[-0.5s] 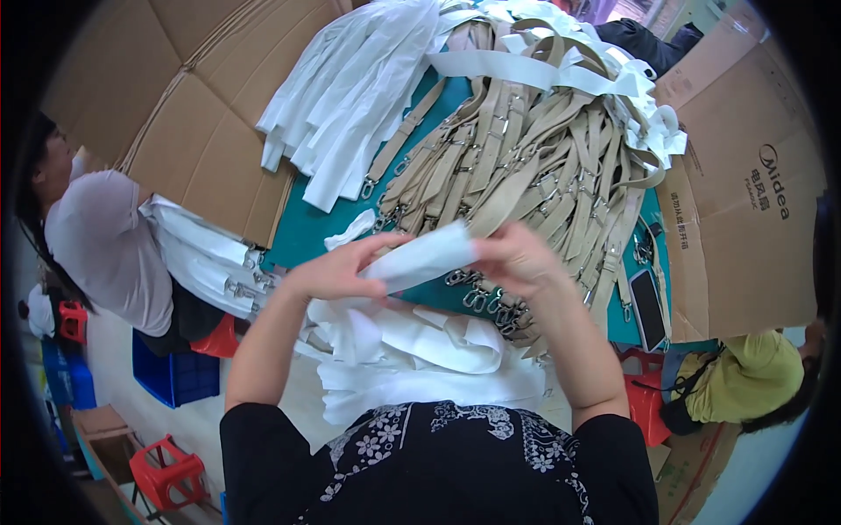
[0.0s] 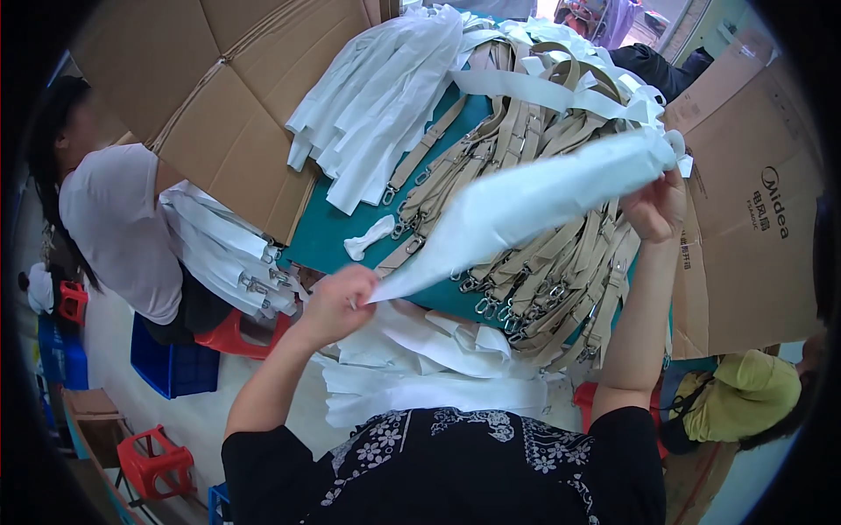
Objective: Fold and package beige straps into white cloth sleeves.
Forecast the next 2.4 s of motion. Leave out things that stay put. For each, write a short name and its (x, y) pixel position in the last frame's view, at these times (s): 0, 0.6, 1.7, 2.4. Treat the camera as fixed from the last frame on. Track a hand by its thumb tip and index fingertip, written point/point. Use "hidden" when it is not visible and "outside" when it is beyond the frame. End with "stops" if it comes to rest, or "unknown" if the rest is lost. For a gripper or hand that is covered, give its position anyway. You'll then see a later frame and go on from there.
white cloth sleeve: (515, 206) (281, 295) (413, 291) (390, 281)
beige strap with metal clasps: (524, 219) (530, 220) (520, 201) (518, 146)
left hand: (360, 305)/(357, 298) (90, 361)/(71, 354) (415, 283)/(419, 281) (389, 244)/(399, 258)
right hand: (668, 157)/(648, 139) (491, 243)/(479, 226) (585, 150)/(550, 139) (511, 139)/(472, 132)

